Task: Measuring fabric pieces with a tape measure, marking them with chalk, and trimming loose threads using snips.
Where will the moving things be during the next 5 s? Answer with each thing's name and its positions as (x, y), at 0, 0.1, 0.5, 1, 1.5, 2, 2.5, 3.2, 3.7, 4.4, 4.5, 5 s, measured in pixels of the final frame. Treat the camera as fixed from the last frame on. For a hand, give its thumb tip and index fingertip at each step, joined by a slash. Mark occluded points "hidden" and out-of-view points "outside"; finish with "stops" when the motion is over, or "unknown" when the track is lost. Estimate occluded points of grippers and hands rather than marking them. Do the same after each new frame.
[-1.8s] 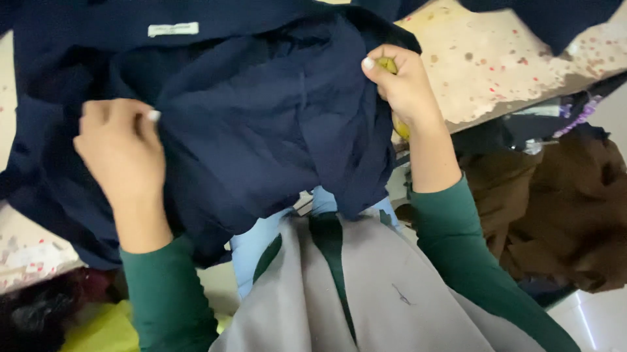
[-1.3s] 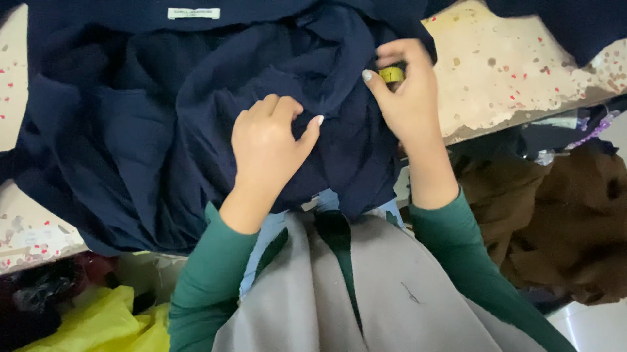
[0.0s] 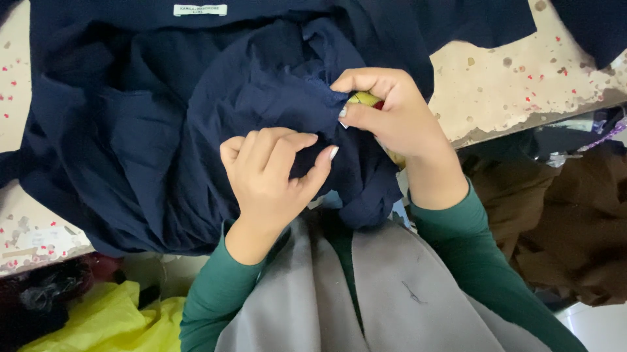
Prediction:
navy blue jacket: (225, 117) (222, 118) (220, 120) (220, 122) (229, 114) (252, 111) (249, 111) (281, 119) (249, 76) stops
yellow tape measure: (364, 100) (360, 103) (368, 108) (362, 109) (484, 90) (508, 149) hidden hidden hidden (479, 98) (476, 108) (460, 155)
left hand: (329, 139)/(311, 141) (324, 129)/(306, 130) (299, 128)/(307, 139) (302, 136)/(303, 145) (59, 134)/(20, 127) (57, 153)/(28, 135) (153, 145)/(148, 141) (149, 111)/(136, 96) outside/(6, 1) (278, 123)/(271, 131) (313, 117)/(293, 127) (317, 119)/(298, 112)
right hand: (338, 113)/(331, 105) (330, 116)/(325, 105) (337, 108)/(324, 92) (330, 107)/(318, 95) (468, 70)/(475, 14) (621, 20)/outside (361, 92)/(369, 88) (459, 64)/(468, 50) unknown

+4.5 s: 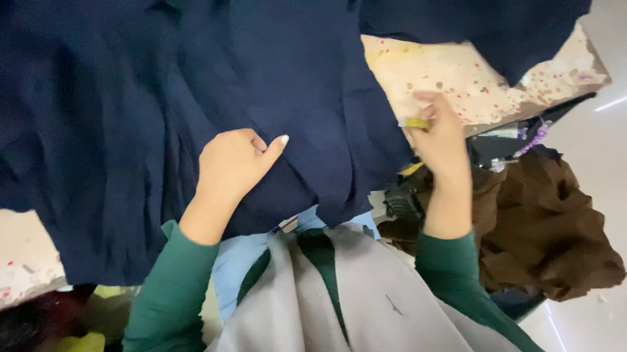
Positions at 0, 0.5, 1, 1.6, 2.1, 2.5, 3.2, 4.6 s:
navy blue jacket: (216, 108) (215, 109) (223, 110) (228, 103) (221, 111) (223, 103) (268, 51) (249, 98)
yellow tape measure: (416, 124) (409, 165) hidden hidden (431, 134) (410, 99) (423, 121) (411, 125)
left hand: (276, 139)/(260, 150) (281, 142)/(263, 137) (266, 125)/(258, 136) (202, 143)/(196, 163) (187, 111)/(176, 111) (217, 21)/(185, 2) outside (269, 131)/(250, 79)
right hand: (394, 124)/(410, 97) (396, 121)/(410, 103) (393, 59)/(393, 74) (354, 86)/(371, 95) (410, 51)/(407, 53) (361, 38)/(376, 24) outside (371, 71)/(388, 62)

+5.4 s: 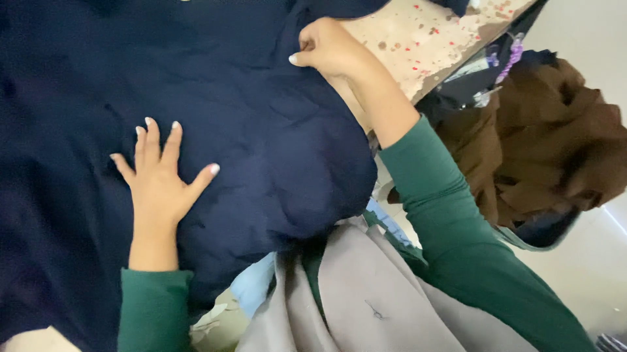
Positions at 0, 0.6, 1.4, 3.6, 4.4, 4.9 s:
navy blue jacket: (186, 142) (199, 128) (171, 151) (104, 205) (225, 158) (234, 145)
yellow tape measure: (359, 96) (358, 91) hidden hidden (279, 73) (303, 81)
left hand: (213, 164)/(171, 125) (163, 156)/(145, 140) (168, 162)/(144, 142) (156, 240)/(149, 239) (16, 329)/outside outside
right hand: (294, 60)/(318, 57) (300, 60)/(314, 46) (295, 63)/(306, 49) unknown

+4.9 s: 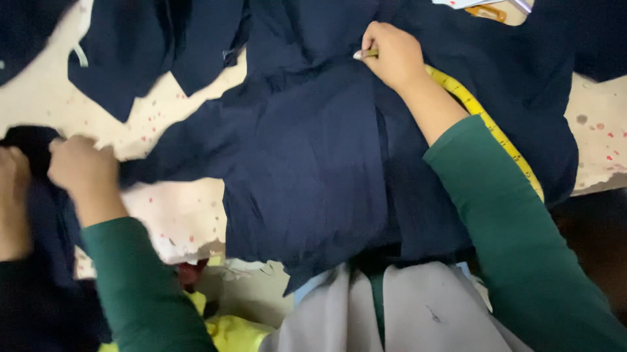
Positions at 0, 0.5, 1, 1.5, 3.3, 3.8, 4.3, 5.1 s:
navy blue jacket: (377, 142) (379, 129) (381, 129) (363, 131) (348, 114) (371, 114) (374, 106) (373, 108)
yellow tape measure: (480, 115) (492, 114) (494, 117) (473, 100) (425, 23) (382, 37) hidden hidden
left hand: (107, 146)/(102, 144) (270, 71)/(270, 74) (270, 79)/(271, 76) (222, 38)/(222, 39) (265, 38)/(270, 21) (344, 57)/(348, 41) (345, 11)/(340, 6) (353, 30)/(351, 30)
right hand: (363, 55)/(368, 49) (373, 49)/(379, 46) (366, 49)/(378, 46) (361, 51)/(372, 46) outside (365, 51)/(369, 40) (361, 45)/(378, 34) (371, 34)/(371, 35)

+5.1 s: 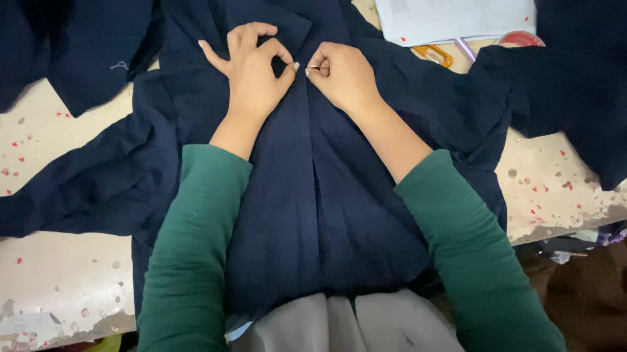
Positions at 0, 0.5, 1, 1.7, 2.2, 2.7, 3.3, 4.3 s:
navy blue jacket: (313, 156) (309, 168) (302, 225) (317, 228) (324, 228) (324, 194) (330, 189) (324, 184)
yellow tape measure: hidden hidden (414, 233) (443, 302) (446, 289) hidden hidden hidden
red thread snips: (319, 68) (318, 70) (327, 145) (340, 257) (323, 160) (307, 71) (309, 62) (309, 69)
left hand: (290, 66)/(288, 68) (328, 173)/(329, 120) (318, 303)/(303, 290) (333, 319)/(329, 327) (344, 304)/(335, 301) (340, 302)/(328, 316) (341, 289)/(331, 317) (349, 282)/(347, 238)
right hand: (311, 73)/(312, 74) (303, 75)/(312, 74) (319, 140)/(314, 133) (348, 267)/(344, 262) (360, 204)/(353, 203) (294, 83)/(306, 82) (294, 69)/(306, 73) (291, 72)/(300, 75)

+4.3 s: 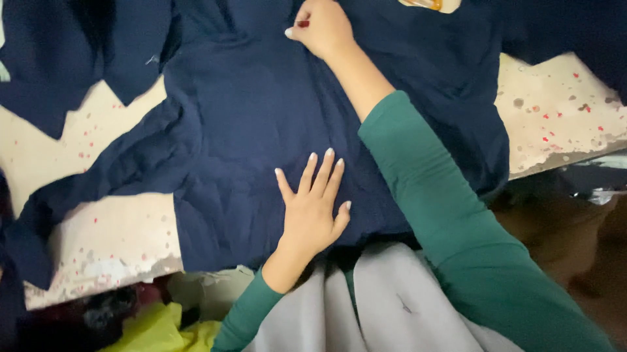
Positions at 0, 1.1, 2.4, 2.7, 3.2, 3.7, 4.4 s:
navy blue jacket: (323, 122) (311, 136) (316, 142) (310, 147) (296, 150) (306, 141) (309, 147)
yellow tape measure: hidden hidden hidden (311, 110) (509, 177) (518, 168) (555, 192)
red thread snips: (303, 23) hidden hidden hidden hidden (529, 79) hidden
left hand: (348, 201)/(342, 161) (172, 174)/(143, 161) (159, 190)/(149, 176) (159, 189)/(145, 175) (340, 151)/(325, 107) (347, 149)/(330, 104) (350, 151)/(330, 102)
right hand: (287, 29)/(296, 31) (288, 126)/(280, 115) (288, 123)/(281, 108) (307, 113)/(301, 93) (480, 101)/(488, 112) (490, 95)/(520, 96) outside

